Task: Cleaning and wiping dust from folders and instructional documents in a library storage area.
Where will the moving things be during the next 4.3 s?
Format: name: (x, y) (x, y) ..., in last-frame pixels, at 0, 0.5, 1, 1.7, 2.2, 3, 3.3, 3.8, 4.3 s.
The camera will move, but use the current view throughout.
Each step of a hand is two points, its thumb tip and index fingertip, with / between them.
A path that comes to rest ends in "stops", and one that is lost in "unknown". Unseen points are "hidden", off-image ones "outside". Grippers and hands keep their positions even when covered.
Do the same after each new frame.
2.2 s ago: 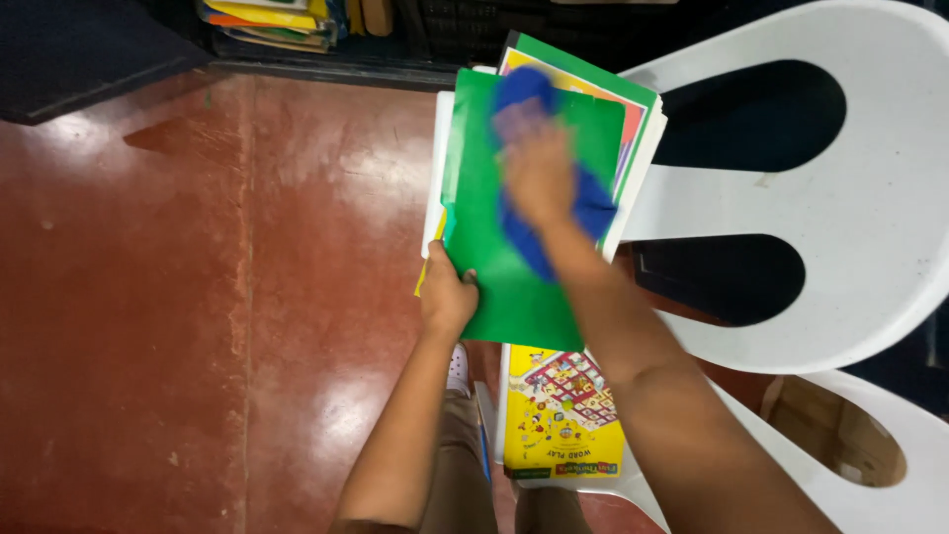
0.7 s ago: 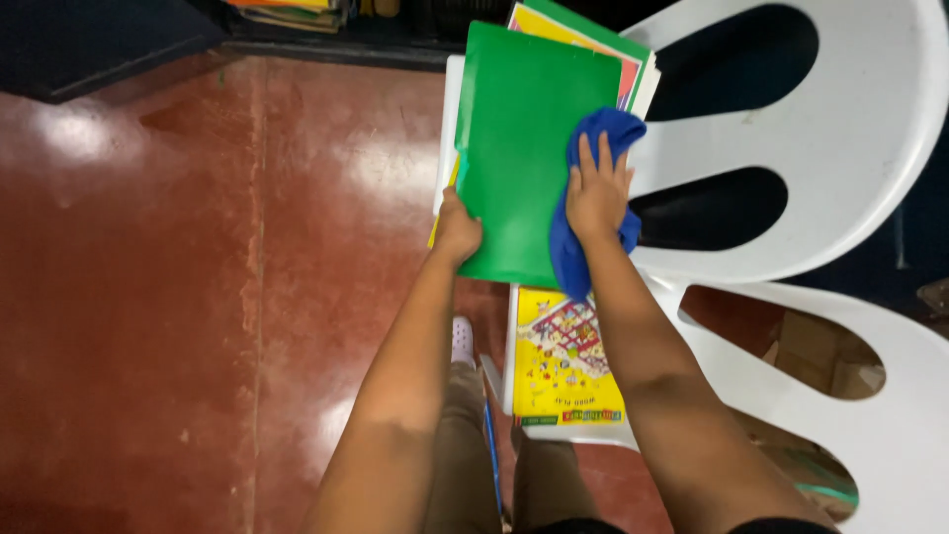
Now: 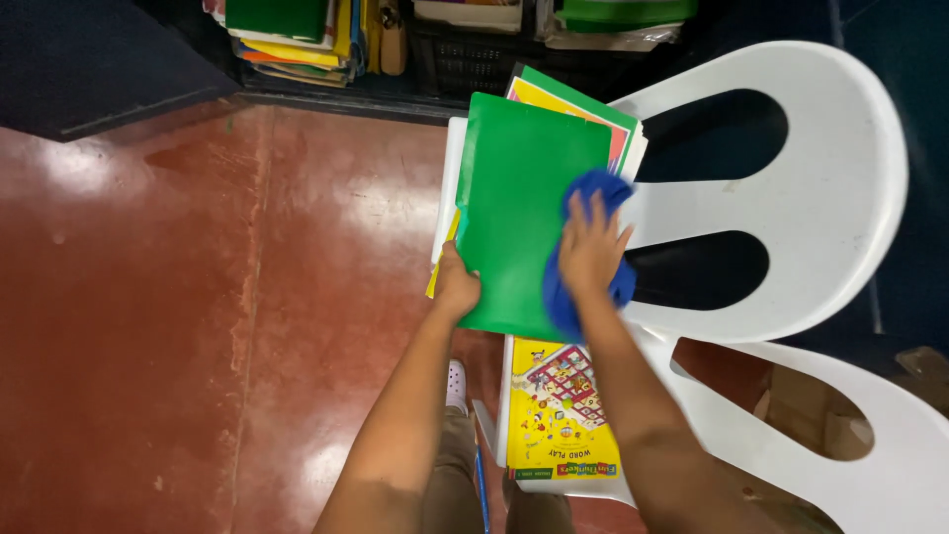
green folder with bound pages: (529, 217) (535, 214) (540, 236) (541, 284) (555, 286) (559, 290) (527, 287) (492, 236) (490, 222)
blue cleaning cloth: (590, 252) (495, 246) (535, 317) (553, 372) (568, 407) (582, 398) (599, 405) (560, 315) (614, 240)
left hand: (473, 272)/(458, 246) (477, 264)/(459, 244) (513, 287)/(497, 268) (548, 349)/(530, 323) (573, 371)/(547, 336) (513, 344)/(510, 314) (408, 326)/(375, 298) (488, 322)/(496, 308) (515, 262)/(512, 242)
right hand: (568, 229)/(568, 196) (460, 240)/(444, 214) (537, 303)/(531, 276) (550, 308)/(568, 275) (587, 319)/(581, 299) (595, 317)/(590, 306) (597, 348)/(602, 340) (540, 326)/(539, 302) (591, 229)/(595, 197)

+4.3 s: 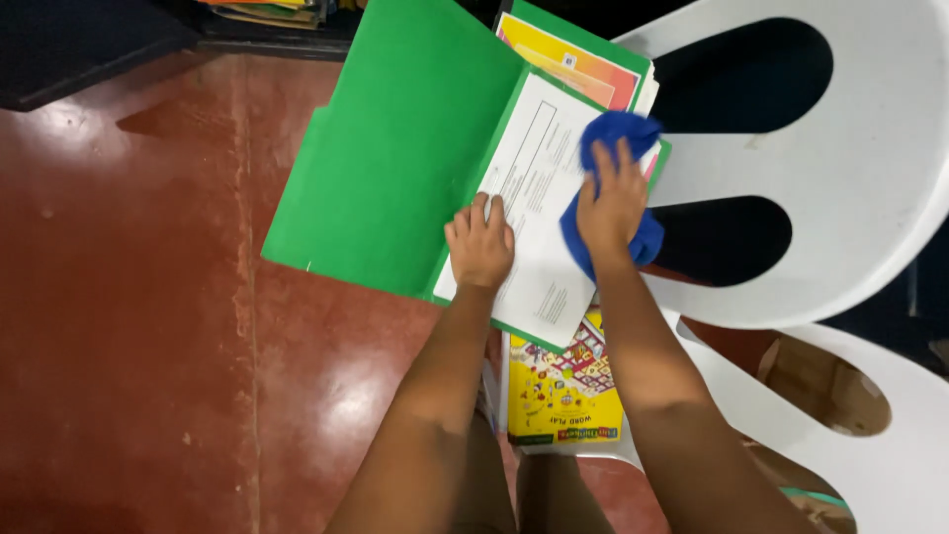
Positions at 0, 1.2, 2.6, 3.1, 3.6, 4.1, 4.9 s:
green folder with bound pages: (474, 178) (472, 218) (443, 187) (456, 177) (476, 170) (482, 168) (468, 162)
blue cleaning cloth: (612, 193) (541, 172) (464, 119) (441, 197) (576, 269) (582, 252) (591, 247)
left hand: (504, 221)/(499, 199) (477, 276)/(471, 254) (358, 263)/(338, 252) (390, 262)/(356, 268) (549, 277)/(537, 229) (569, 314)/(538, 234) (564, 294)/(534, 242)
right hand: (588, 181)/(591, 144) (462, 203)/(465, 197) (442, 91)/(437, 49) (442, 181)/(469, 118) (586, 254)/(623, 221) (595, 238)/(612, 213) (617, 220)/(621, 209)

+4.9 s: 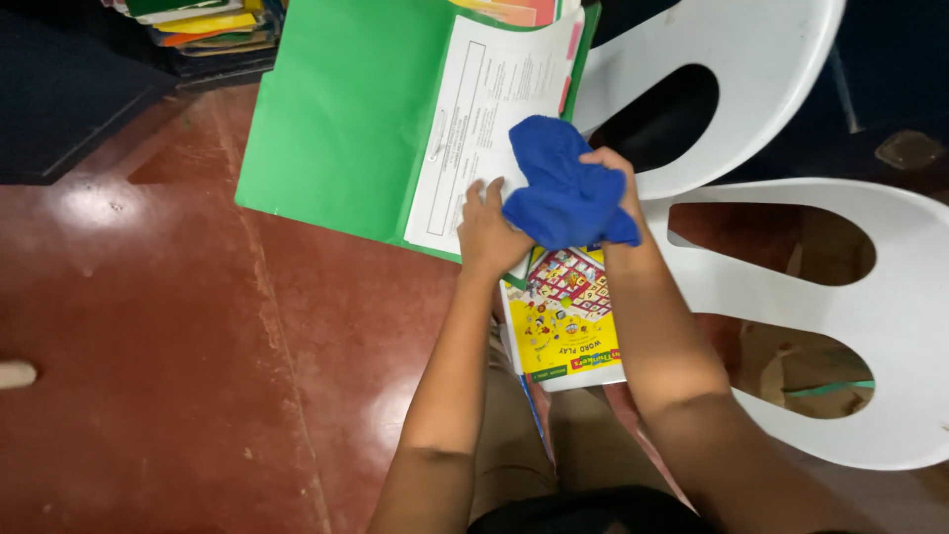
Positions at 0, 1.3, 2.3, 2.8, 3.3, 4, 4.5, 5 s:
green folder with bound pages: (430, 126) (422, 142) (432, 134) (434, 124) (427, 125) (422, 126) (423, 127) (417, 153)
blue cleaning cloth: (566, 190) (543, 206) (592, 158) (523, 66) (558, 84) (530, 177) (537, 128) (543, 186)
left hand: (539, 223)/(503, 184) (526, 207)/(494, 183) (461, 184)/(445, 187) (454, 184)/(443, 178) (448, 187)/(437, 184) (446, 177)/(431, 179) (441, 177)/(429, 177) (432, 157)/(430, 149)
right hand: (584, 156)/(587, 147) (539, 154)/(531, 153) (608, 121)/(625, 100) (503, 77)/(490, 44) (536, 89)/(534, 49) (519, 184)/(511, 145) (517, 145)/(509, 100) (525, 201)/(510, 162)

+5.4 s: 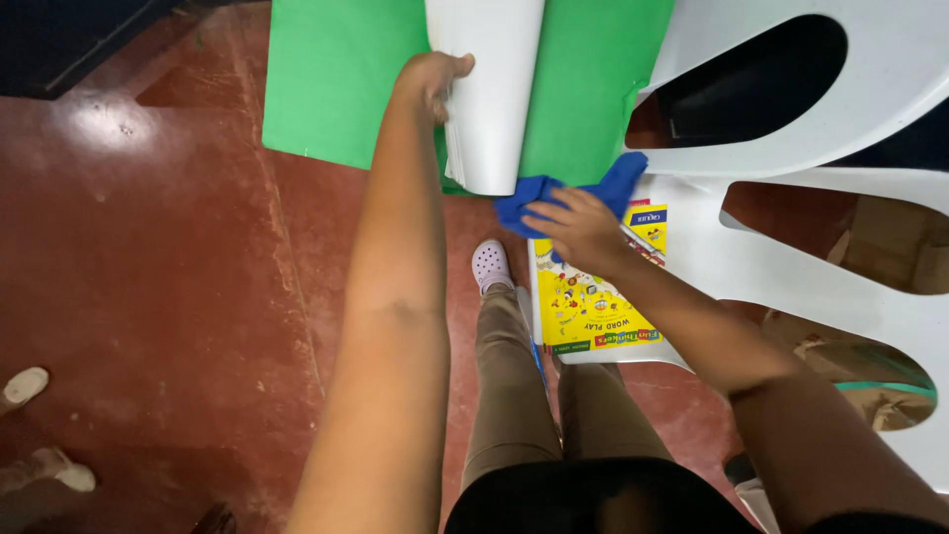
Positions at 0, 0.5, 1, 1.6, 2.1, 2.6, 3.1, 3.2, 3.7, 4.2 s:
green folder with bound pages: (463, 71) (468, 73) (471, 73) (474, 69) (462, 70) (481, 63) (488, 55) (495, 48) (487, 55) (560, 84)
blue cleaning cloth: (571, 202) (567, 206) (541, 210) (550, 206) (624, 219) (609, 173) (618, 201) (599, 198) (549, 208) (664, 152)
left hand: (475, 61)/(467, 65) (474, 62)/(462, 69) (476, 62)/(456, 67) (485, 57)/(467, 67) (479, 57)/(460, 59) (553, 103)/(552, 90) (493, 143)/(468, 123) (460, 143)/(418, 132) (422, 161)/(410, 151) (453, 156)/(425, 127)
right hand: (548, 234)/(522, 217) (546, 236)/(514, 223) (455, 227)/(433, 207) (515, 233)/(492, 216) (610, 248)/(585, 219) (636, 158)/(655, 120) (643, 191)/(653, 151) (619, 182)/(631, 150) (556, 190)/(582, 152) (643, 178)/(714, 123)

